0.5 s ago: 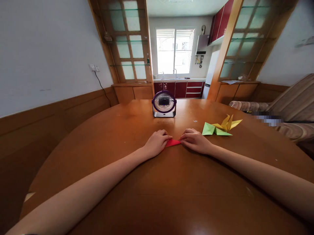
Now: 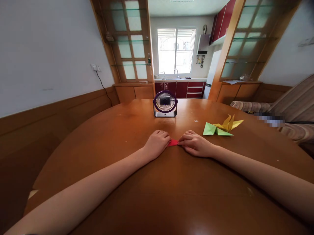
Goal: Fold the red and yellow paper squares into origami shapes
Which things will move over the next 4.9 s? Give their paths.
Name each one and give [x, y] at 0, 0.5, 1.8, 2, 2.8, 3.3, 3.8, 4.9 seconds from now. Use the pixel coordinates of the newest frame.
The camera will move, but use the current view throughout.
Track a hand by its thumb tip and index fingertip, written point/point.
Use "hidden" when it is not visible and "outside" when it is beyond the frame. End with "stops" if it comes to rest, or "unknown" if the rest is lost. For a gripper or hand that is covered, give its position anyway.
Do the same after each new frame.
red origami paper: [173, 142] [172, 142] [166, 142] [166, 142] [170, 140] [168, 141] [165, 142] [168, 142]
left hand: [170, 141]/[170, 142] [167, 144]/[170, 140] [156, 147]/[162, 143] unknown

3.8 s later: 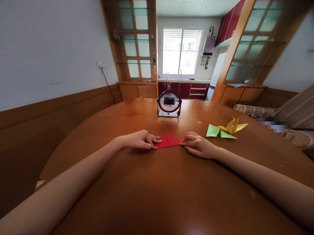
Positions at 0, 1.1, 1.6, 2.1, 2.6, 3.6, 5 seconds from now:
red origami paper: [168, 141] [171, 141] [172, 136] [173, 130] [169, 137] [170, 141] [170, 145]
left hand: [154, 149]/[156, 153] [169, 147]/[172, 139] [167, 139]/[169, 139] [168, 138]/[171, 137] [162, 134]/[165, 131] [160, 143]/[164, 144] [166, 149]/[170, 143]
right hand: [186, 148]/[178, 147] [186, 148]/[175, 144] [182, 139]/[187, 139] [171, 137]/[172, 142] [176, 140]/[178, 143] [182, 143]/[177, 143] [181, 148]/[171, 145]

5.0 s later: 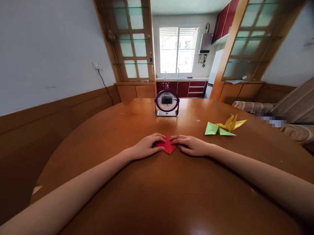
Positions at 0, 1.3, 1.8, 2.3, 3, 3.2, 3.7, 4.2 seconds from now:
left hand: [165, 148]/[168, 143] [160, 152]/[169, 155] [162, 145]/[170, 143] [169, 148]/[172, 143] [173, 151]/[173, 138] stops
right hand: [180, 148]/[170, 145] [182, 155]/[169, 154] [181, 156]/[168, 156] [180, 157]/[167, 156] [184, 141]/[175, 142] [183, 143]/[174, 144] [183, 147]/[174, 148] [182, 151]/[172, 152]

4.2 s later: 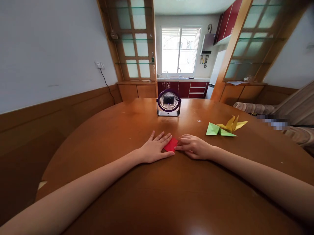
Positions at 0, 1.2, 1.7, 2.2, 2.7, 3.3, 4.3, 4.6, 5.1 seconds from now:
red origami paper: [171, 145] [170, 144] [169, 142] [171, 137] [171, 138] [172, 131] [169, 132] [169, 136] [169, 138]
left hand: [175, 153]/[173, 136] [169, 146]/[168, 136] [170, 146]/[167, 136] [166, 141]/[172, 139] [167, 143]/[172, 141] [161, 139]/[167, 136] [155, 129]/[152, 125] [154, 131]/[152, 130] [155, 136]/[158, 132]
right hand: [183, 151]/[173, 152] [184, 146]/[179, 148] [177, 146]/[174, 135] [180, 139]/[175, 137] [178, 143]/[174, 141] [183, 139]/[177, 136] [185, 130]/[188, 133] [185, 133]/[190, 138] [183, 137]/[180, 131]

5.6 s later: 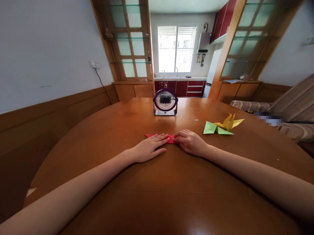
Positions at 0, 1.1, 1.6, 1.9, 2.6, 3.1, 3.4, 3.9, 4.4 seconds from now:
left hand: [165, 151]/[171, 140] [166, 155]/[172, 141] [161, 147]/[164, 143] [161, 148]/[166, 144] [157, 143]/[152, 149] [154, 138]/[155, 138] [155, 142]/[156, 133] [153, 137]/[156, 135] [155, 140]/[161, 134]
right hand: [179, 141]/[173, 143] [182, 147]/[171, 146] [181, 147]/[170, 145] [180, 147]/[168, 144] [181, 146]/[173, 147] [182, 145]/[176, 147] [180, 138]/[175, 128] [183, 136]/[178, 133] [182, 141]/[175, 134]

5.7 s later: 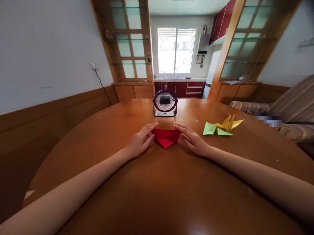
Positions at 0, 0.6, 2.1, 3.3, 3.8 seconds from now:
left hand: [153, 135]/[159, 124] [149, 128]/[149, 126] [160, 140]/[157, 138] [164, 141]/[162, 137] [159, 139]/[159, 138]
right hand: [182, 137]/[174, 126] [183, 131]/[183, 125] [174, 139]/[175, 138] [171, 142]/[172, 139] [176, 140]/[176, 140]

